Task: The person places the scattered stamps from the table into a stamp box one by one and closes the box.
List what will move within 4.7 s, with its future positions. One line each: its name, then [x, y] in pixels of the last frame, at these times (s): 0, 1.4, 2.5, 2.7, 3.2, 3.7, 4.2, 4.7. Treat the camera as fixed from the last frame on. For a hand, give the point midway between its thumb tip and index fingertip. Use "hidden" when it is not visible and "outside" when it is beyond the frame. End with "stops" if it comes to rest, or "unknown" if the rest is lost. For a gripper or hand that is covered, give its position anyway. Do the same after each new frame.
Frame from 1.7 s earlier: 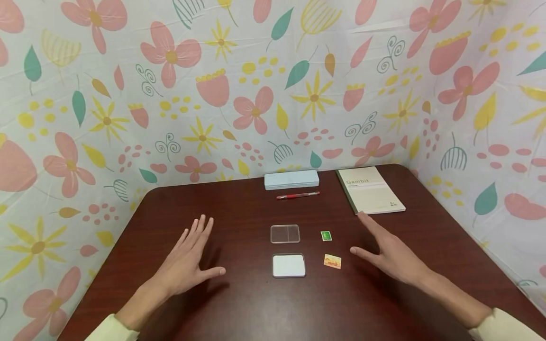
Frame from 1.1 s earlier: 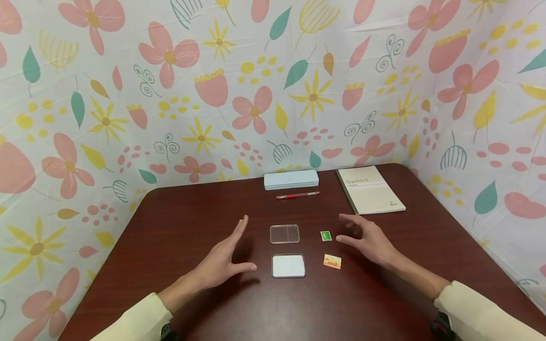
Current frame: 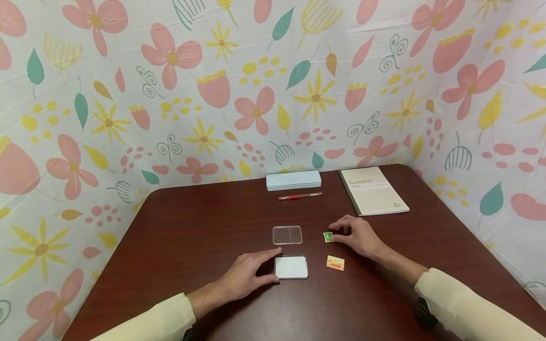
small green stamp: [328, 237] [326, 236] [324, 242] [323, 243] [325, 241] [323, 236] [322, 236] [316, 240]
right hand: [339, 233] [338, 235] [334, 241] [334, 242] [335, 240] [334, 238] [332, 237] [325, 238]

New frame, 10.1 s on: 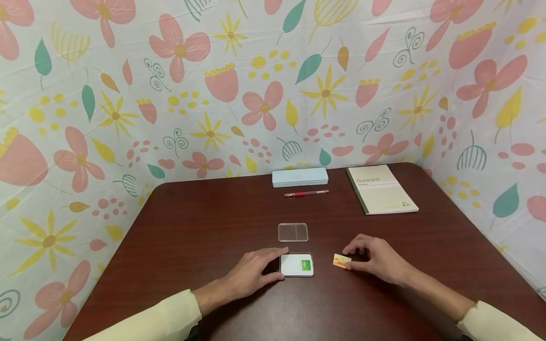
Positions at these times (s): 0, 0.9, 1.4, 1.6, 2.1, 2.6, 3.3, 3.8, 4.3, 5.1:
orange and yellow stamp: [342, 261] [341, 261] [343, 263] [343, 260] [343, 259] [343, 259] [343, 258] [341, 255] [330, 252] [304, 255]
right hand: [353, 260] [355, 265] [356, 264] [356, 262] [357, 260] [357, 259] [355, 256] [354, 254] [343, 251] [318, 256]

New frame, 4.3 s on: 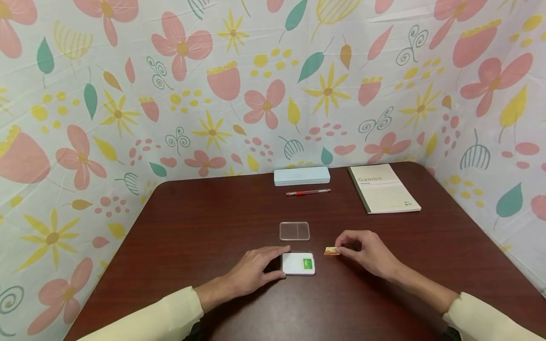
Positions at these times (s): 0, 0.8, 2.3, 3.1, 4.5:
orange and yellow stamp: [332, 251] [306, 254] [293, 262] stops
right hand: [345, 250] [320, 255] [304, 260] [304, 259] [305, 253]

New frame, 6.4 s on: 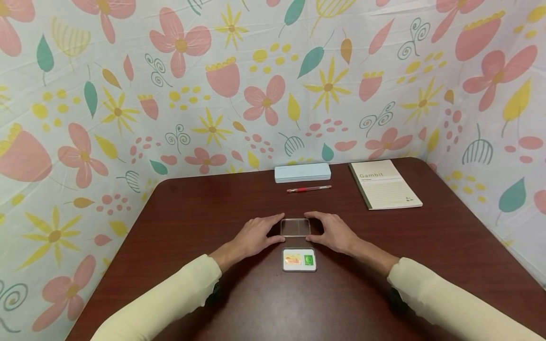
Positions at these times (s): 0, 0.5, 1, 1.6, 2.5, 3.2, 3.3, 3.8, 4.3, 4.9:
clear plastic box lid: [295, 227] [295, 228] [296, 230] [296, 234] [298, 256] stops
left hand: [294, 226] [295, 228] [295, 229] [295, 235] [296, 255] [298, 259] stops
right hand: [315, 226] [315, 228] [315, 229] [315, 234] [318, 254] [318, 259] stops

